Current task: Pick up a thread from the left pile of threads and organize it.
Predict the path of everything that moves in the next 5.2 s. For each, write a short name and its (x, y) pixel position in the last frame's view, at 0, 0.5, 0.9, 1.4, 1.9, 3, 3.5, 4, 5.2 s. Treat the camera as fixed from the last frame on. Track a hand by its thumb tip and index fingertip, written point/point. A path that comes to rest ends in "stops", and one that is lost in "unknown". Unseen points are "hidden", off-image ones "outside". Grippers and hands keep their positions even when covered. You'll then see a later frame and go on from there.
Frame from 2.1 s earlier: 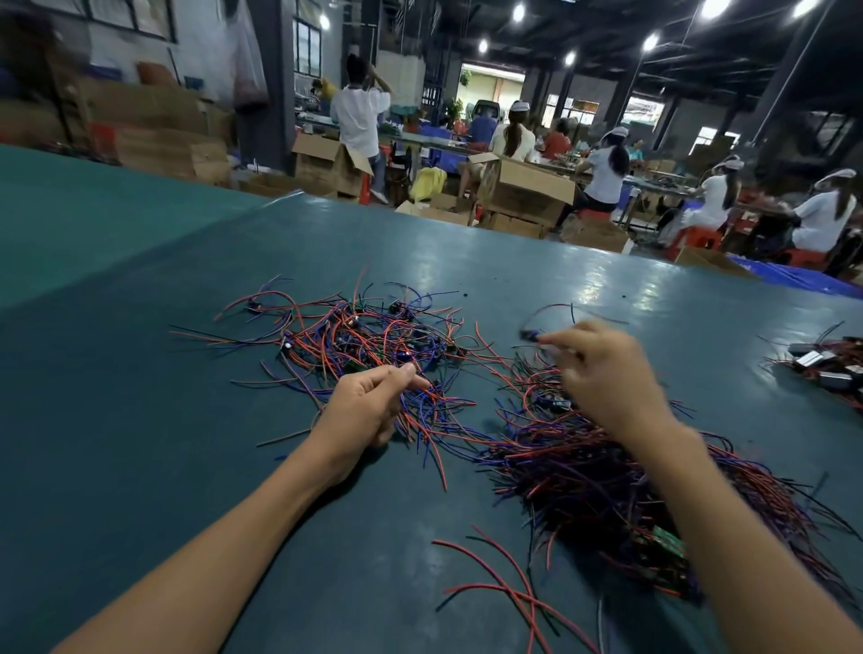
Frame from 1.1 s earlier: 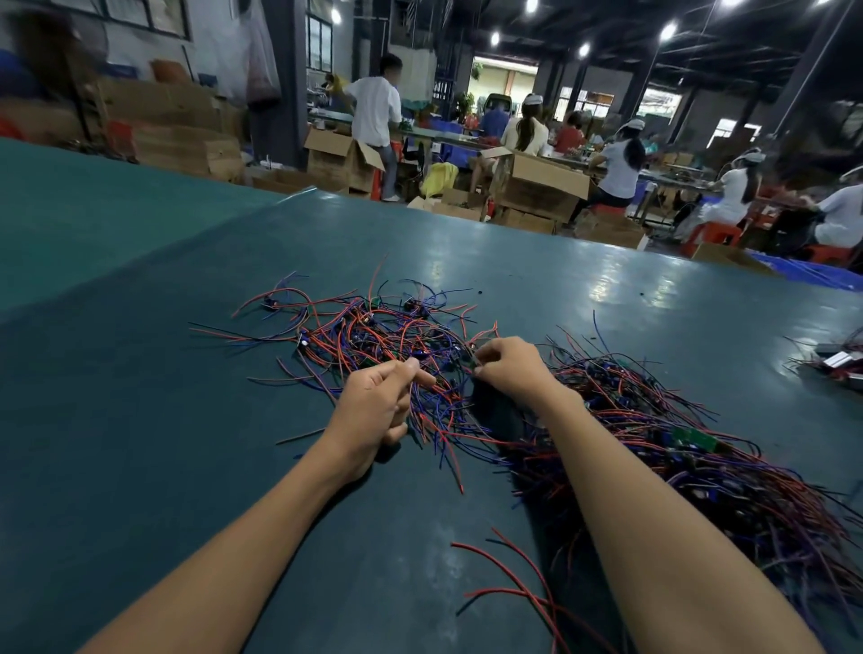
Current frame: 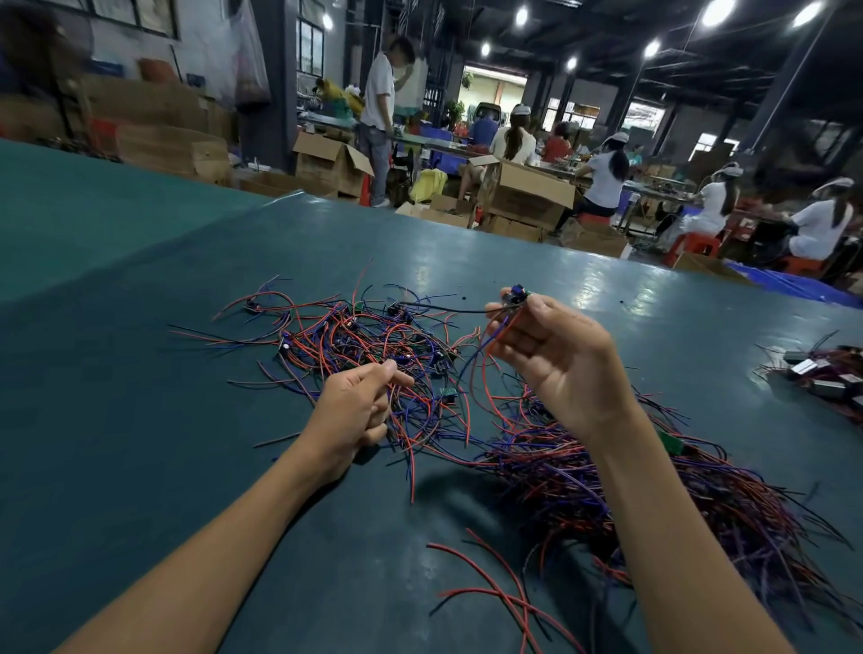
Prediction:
small circuit board with red, black and blue wires: (515, 295) (438, 357) (440, 394) (433, 413) (417, 404) (410, 425) (400, 425) (398, 438) (389, 398)
left hand: (392, 362)/(410, 384) (417, 379)/(430, 342) (430, 403)/(442, 374) (427, 416)/(434, 403) (418, 392)/(429, 384) (421, 397)/(425, 398) (387, 350)/(389, 357) (333, 331)/(332, 352) (394, 357)/(408, 377)
right hand: (530, 304)/(503, 298) (435, 368)/(417, 382) (448, 389)/(437, 404) (435, 400)/(426, 415) (420, 395)/(403, 412) (408, 412)/(408, 418) (394, 423)/(423, 448) (394, 444)/(428, 460) (414, 432)/(397, 450)

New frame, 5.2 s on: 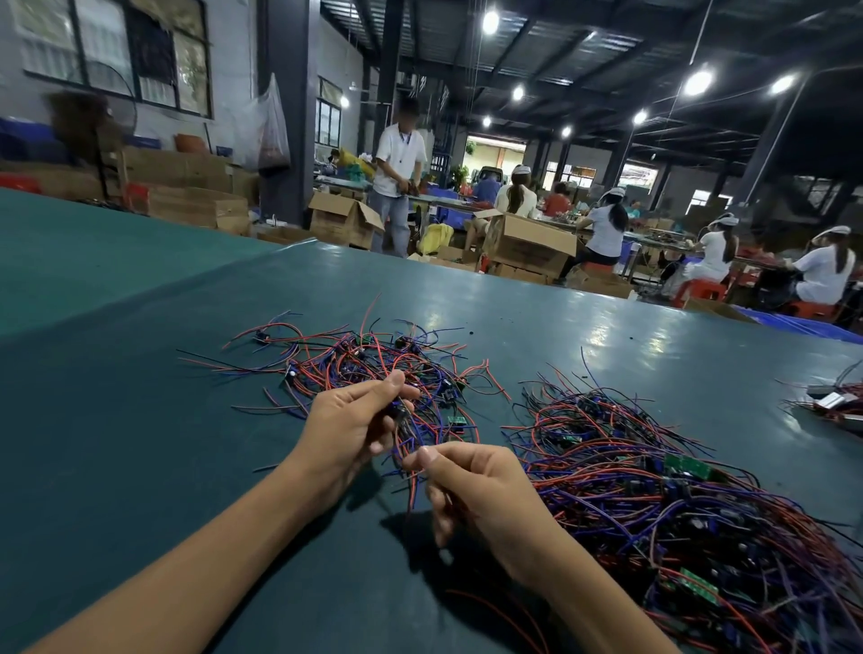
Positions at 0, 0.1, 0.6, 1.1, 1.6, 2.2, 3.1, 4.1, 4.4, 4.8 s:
small circuit board with red, black and blue wires: (396, 407) (376, 394) (360, 383) (366, 374) (364, 374) (415, 422) hidden hidden hidden hidden
small black component with wires: hidden hidden hidden hidden hidden hidden hidden (524, 327) (610, 384) hidden
left hand: (401, 374)/(416, 396) (378, 364)/(393, 383) (355, 356)/(367, 366) (362, 362)/(369, 357) (357, 363)/(356, 346) (426, 412)/(425, 365) (369, 367)/(387, 389) (390, 381)/(405, 409) (391, 383)/(406, 412) (392, 386)/(405, 418)
right hand: (422, 451)/(404, 472) (428, 454)/(411, 474) (455, 452)/(434, 450) (475, 434)/(462, 419) (481, 431)/(473, 413) (411, 440)/(419, 409) (741, 406)/(725, 380) (537, 333)/(529, 334) (622, 383)/(628, 394) (460, 387)/(444, 386)

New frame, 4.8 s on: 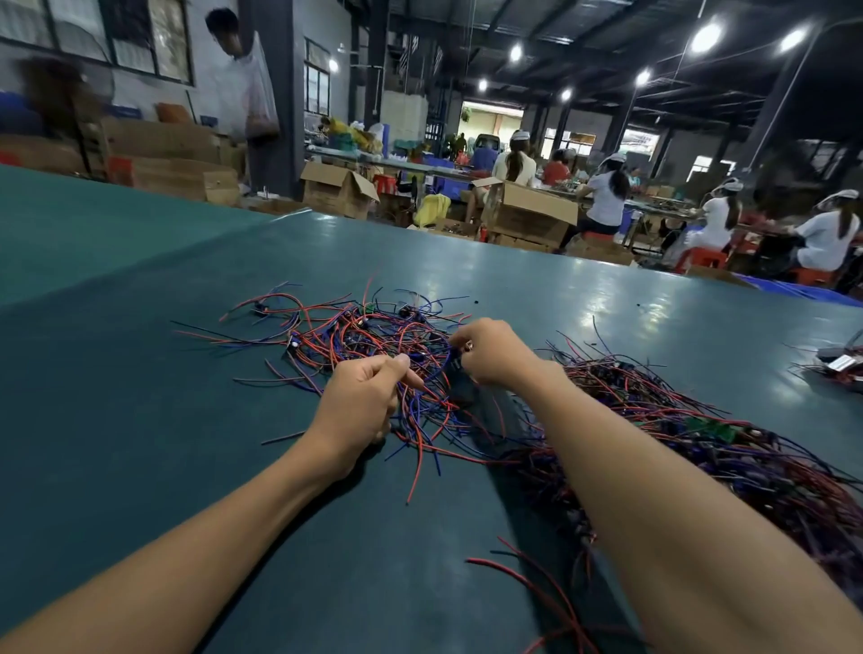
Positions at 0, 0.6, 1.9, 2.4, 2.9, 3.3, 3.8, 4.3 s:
small circuit board with red, black and blue wires: (456, 353) (479, 327) (453, 397) (431, 453) (445, 424) (446, 420) (410, 355) (382, 345)
left hand: (401, 354)/(416, 388) (402, 355)/(415, 387) (451, 380)/(476, 383) (386, 335)/(391, 348) (454, 368)/(469, 402) (460, 385)/(478, 401) (394, 333)/(408, 349) (364, 316)/(376, 325)
right hand: (470, 356)/(452, 355) (481, 324)/(486, 334) (438, 404)/(431, 409) (420, 468)/(426, 481) (442, 413)/(426, 428) (447, 402)/(423, 426) (444, 419)/(431, 449) (528, 363)/(517, 391)

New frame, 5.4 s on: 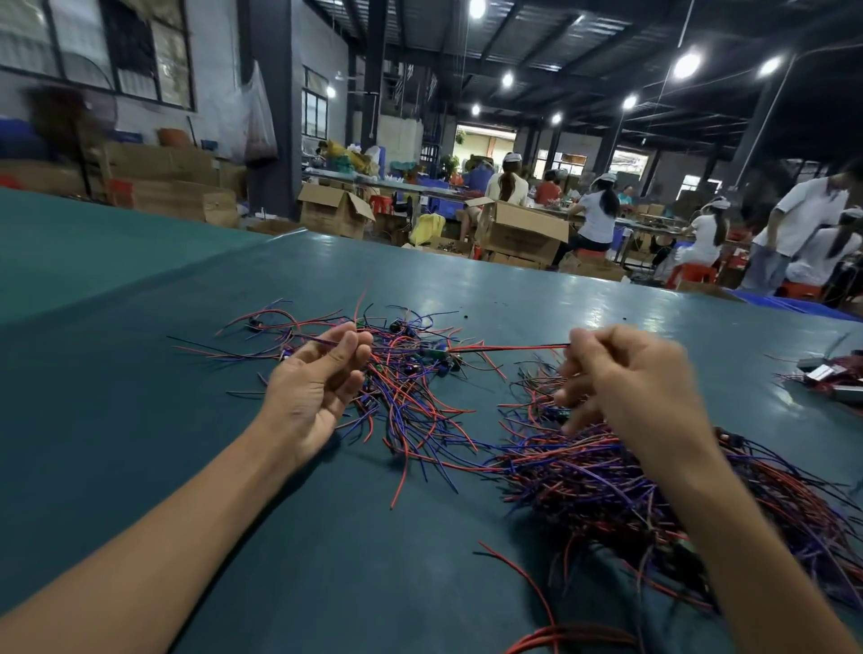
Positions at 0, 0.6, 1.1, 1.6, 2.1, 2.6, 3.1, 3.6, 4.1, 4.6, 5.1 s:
small circuit board with red, black and blue wires: (438, 351) (577, 395) (732, 445) stops
small circuit board with red, black and blue wires: hidden hidden (373, 406) (363, 400) (414, 367) (438, 389) (390, 365) (423, 355) (464, 397) (519, 485) (463, 362)
left hand: (353, 339)/(354, 327) (381, 398)/(357, 396) (383, 407)/(368, 400) (355, 402)/(336, 377) (414, 369)/(422, 321) (438, 389)/(438, 369) (396, 371)/(392, 354) (413, 357)/(424, 335) (443, 392)/(465, 370) (497, 499)/(564, 414) (451, 373)/(455, 343)

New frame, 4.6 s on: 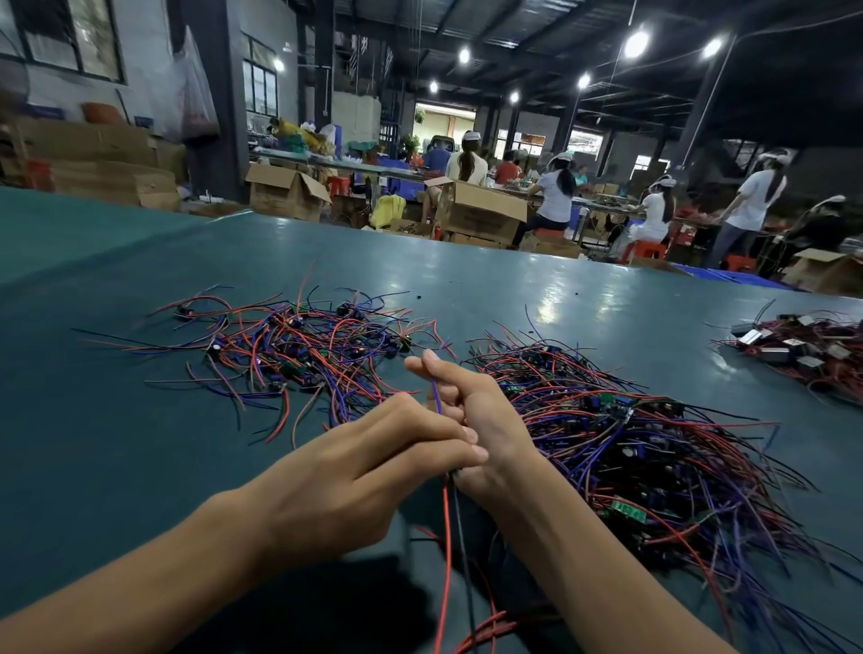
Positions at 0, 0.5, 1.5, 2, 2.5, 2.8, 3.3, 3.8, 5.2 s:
small circuit board with red, black and blue wires: (449, 465) (378, 338) (358, 362) (604, 389) (621, 390) (631, 391) stops
small circuit board with red, black and blue wires: hidden hidden hidden (304, 374) (312, 384) (327, 365) (348, 339) (339, 339) (391, 378)
loose blue wire: hidden hidden hidden hidden hidden hidden (464, 423) (306, 545) (306, 545)
loose black wire: hidden hidden hidden hidden hidden hidden (346, 465) (366, 509) (366, 509)
left hand: (435, 480)/(495, 388) (378, 352)/(380, 321) (358, 370)/(342, 360) (290, 376)/(295, 361) (314, 381)/(315, 371) (328, 370)/(326, 361) (344, 353)/(348, 319) (334, 356)/(339, 316) (376, 383)/(391, 368)
right hand: (423, 353)/(403, 363) (446, 340)/(402, 362) (382, 364)/(367, 363) (615, 356)/(608, 371) (548, 266)/(617, 209) (393, 404)/(385, 377) (390, 398)/(407, 352) (393, 398)/(397, 374) (387, 398)/(369, 395)

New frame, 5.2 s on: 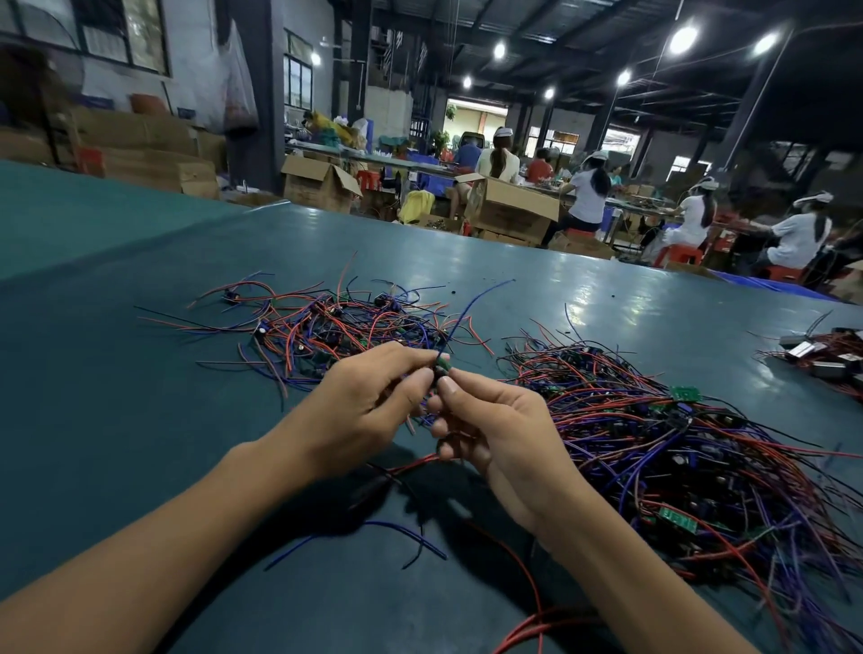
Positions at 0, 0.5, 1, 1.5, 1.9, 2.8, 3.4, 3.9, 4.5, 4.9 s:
small circuit board with red, black and blue wires: (440, 368) (397, 374) (425, 379) (397, 397) (403, 362) (340, 324) (420, 341) (432, 380) (607, 289) (737, 380)
left hand: (424, 372)/(438, 358) (424, 379)/(431, 355) (440, 385)/(449, 362) (422, 399)/(418, 403) (418, 357)/(418, 366) (343, 301)/(350, 318) (425, 355)/(432, 309) (451, 402)/(426, 340) (360, 318)/(346, 342) (354, 343)/(349, 340)
right hand: (436, 387)/(419, 383) (479, 364)/(509, 329) (456, 355)/(440, 394) (521, 346)/(509, 373) (569, 325)/(534, 329) (399, 407)/(403, 453) (468, 351)/(437, 414) (444, 368)/(425, 367) (638, 279)/(625, 281) (752, 359)/(776, 362)

